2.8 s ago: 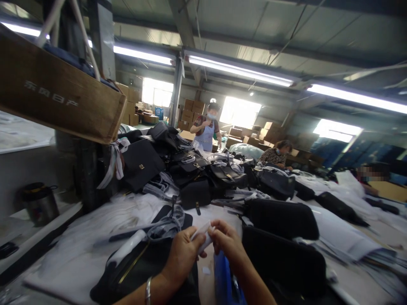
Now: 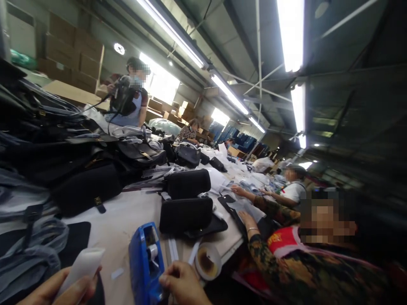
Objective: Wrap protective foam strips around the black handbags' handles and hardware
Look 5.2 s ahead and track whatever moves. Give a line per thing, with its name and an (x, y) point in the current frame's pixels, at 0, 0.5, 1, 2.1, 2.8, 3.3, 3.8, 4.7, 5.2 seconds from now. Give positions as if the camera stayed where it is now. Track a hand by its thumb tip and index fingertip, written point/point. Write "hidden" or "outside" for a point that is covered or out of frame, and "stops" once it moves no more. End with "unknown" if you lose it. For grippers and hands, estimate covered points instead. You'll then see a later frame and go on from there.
white foam strip: hidden hidden (77, 285) (90, 271) (88, 269) (92, 267) (77, 279) (85, 277) (70, 299)
right hand: (164, 282)/(164, 282) (164, 280)/(167, 279) (168, 295)/(172, 301) (137, 276)/(139, 284) (113, 257)/(105, 263) (109, 263)/(109, 258) (97, 258)/(101, 256) (102, 260)/(102, 238) (69, 265)/(83, 274)

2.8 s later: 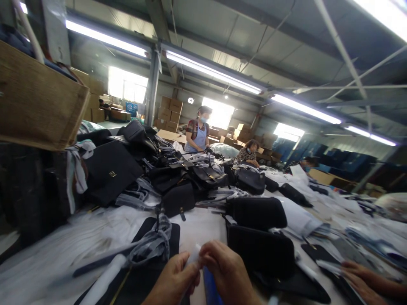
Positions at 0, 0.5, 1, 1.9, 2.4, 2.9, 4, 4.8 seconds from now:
white foam strip: (193, 258) (196, 257) (190, 260) (194, 262) (186, 273) (180, 286) (180, 289) (199, 288)
left hand: (206, 259)/(202, 272) (204, 262)/(204, 271) (192, 252)/(197, 258) (198, 257)/(200, 250) (201, 265)/(195, 247) (181, 284)/(191, 299) (191, 284)/(189, 302) (204, 295)/outside
right hand: (207, 256)/(202, 258) (205, 260)/(204, 256) (199, 251)/(199, 251) (204, 253)/(199, 238) (185, 248)/(190, 260) (197, 239)/(190, 246) outside/(183, 290) (204, 287)/(204, 297)

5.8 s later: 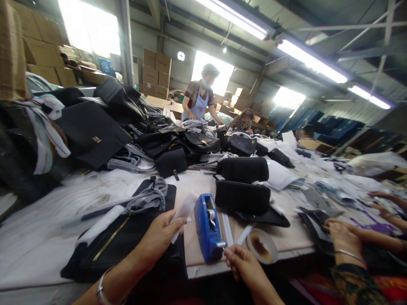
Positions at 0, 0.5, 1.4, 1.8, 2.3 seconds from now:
white foam strip: (184, 213) (180, 211) (180, 214) (177, 214) (172, 216)
left hand: (188, 216)/(183, 228) (184, 215)/(181, 226) (183, 210)/(185, 223) (178, 207)/(184, 221) (177, 207)/(181, 216)
right hand: (224, 246)/(227, 256) (206, 237)/(202, 240) (182, 217)/(188, 210) (183, 219)/(185, 211) (181, 217)/(176, 212)

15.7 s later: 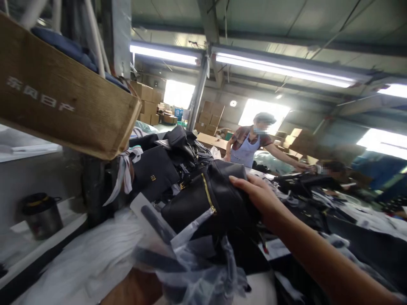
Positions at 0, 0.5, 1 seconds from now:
black handbag with plastic-wrapped straps: (210, 208) outside outside
right hand: (231, 179)/(227, 178) (201, 226)/(207, 211) (202, 253)/(191, 241)

